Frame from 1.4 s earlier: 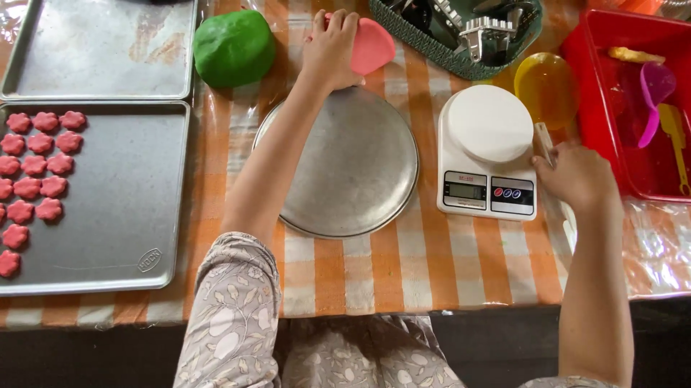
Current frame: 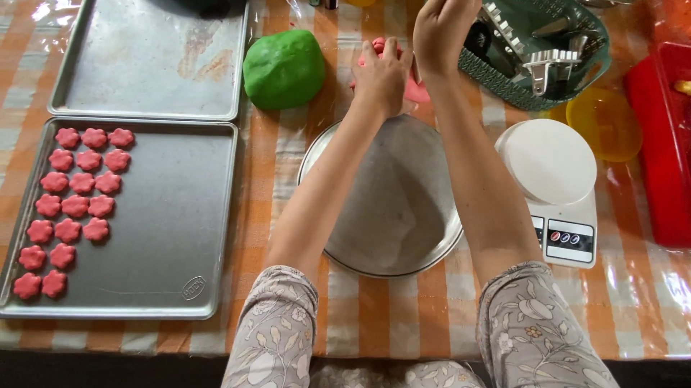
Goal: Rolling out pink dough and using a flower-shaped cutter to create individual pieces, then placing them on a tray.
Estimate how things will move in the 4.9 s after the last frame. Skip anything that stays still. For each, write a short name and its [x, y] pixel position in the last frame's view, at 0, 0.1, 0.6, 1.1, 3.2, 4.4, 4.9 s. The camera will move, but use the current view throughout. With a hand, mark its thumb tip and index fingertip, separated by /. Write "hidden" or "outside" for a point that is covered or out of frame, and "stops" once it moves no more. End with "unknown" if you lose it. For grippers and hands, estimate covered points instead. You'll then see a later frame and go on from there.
white plastic spatula: [418, 65] [413, 68] [435, 58] [432, 59] [670, 96] [658, 269] outside
smooth lump of pink dough: [417, 84] [417, 84] [417, 84] [417, 84] [417, 84] hidden [549, 103]
left hand: [411, 109]/[406, 55] [412, 110]/[406, 56] [415, 112]/[409, 59] [415, 110]/[410, 59] [399, 118]/[413, 44] unknown
right hand: outside/[447, 8] outside/[438, 16] outside outside [659, 34]/[640, 47] [636, 250]/[642, 230] outside

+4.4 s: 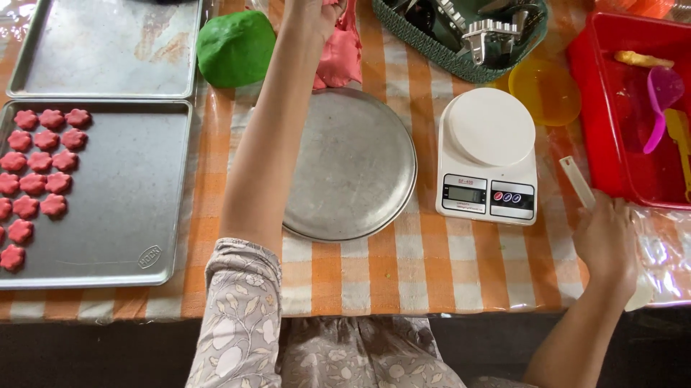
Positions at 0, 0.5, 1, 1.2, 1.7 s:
white plastic spatula: [605, 226] [611, 251] stops
smooth lump of pink dough: hidden [454, 47] [554, 158] [525, 152] [498, 129]
right hand: [586, 212]/[593, 193] [611, 183]/[620, 134] [601, 137]/[559, 93] [559, 102]/[522, 108] [518, 90]/[508, 93]

